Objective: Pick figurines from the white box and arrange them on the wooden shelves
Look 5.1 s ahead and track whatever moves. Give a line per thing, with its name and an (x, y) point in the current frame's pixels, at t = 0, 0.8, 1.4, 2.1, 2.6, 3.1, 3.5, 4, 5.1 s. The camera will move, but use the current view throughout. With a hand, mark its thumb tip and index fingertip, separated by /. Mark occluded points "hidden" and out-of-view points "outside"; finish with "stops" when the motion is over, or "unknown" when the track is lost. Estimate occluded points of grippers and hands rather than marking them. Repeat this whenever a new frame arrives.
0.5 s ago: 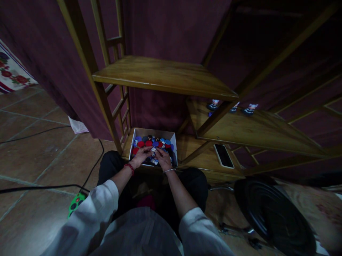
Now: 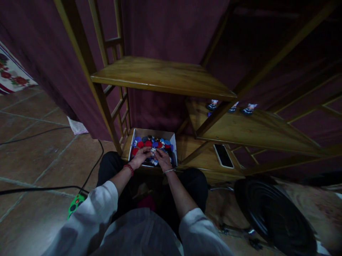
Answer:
left hand: (153, 154)/(153, 149) (153, 151)/(153, 149) (153, 151)/(153, 151) (153, 153)/(154, 148) (154, 154)/(154, 149) (152, 153)/(154, 152) (150, 152)/(153, 152) (144, 148)/(148, 146) (145, 144)/(147, 139)

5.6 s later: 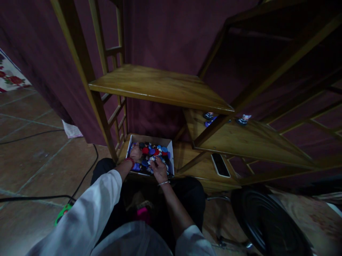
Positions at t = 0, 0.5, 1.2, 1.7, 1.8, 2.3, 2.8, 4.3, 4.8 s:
small black figurine base: hidden hidden hidden hidden hidden (139, 151) (140, 156) (145, 161) (146, 160)
left hand: (139, 150)/(140, 145) (140, 149)/(140, 148) (139, 150)/(140, 146) (139, 149)/(140, 147) (139, 150)/(140, 148) (140, 152)/(139, 150) (143, 156)/(143, 154) (146, 161)/(149, 158) (147, 164)/(150, 157)

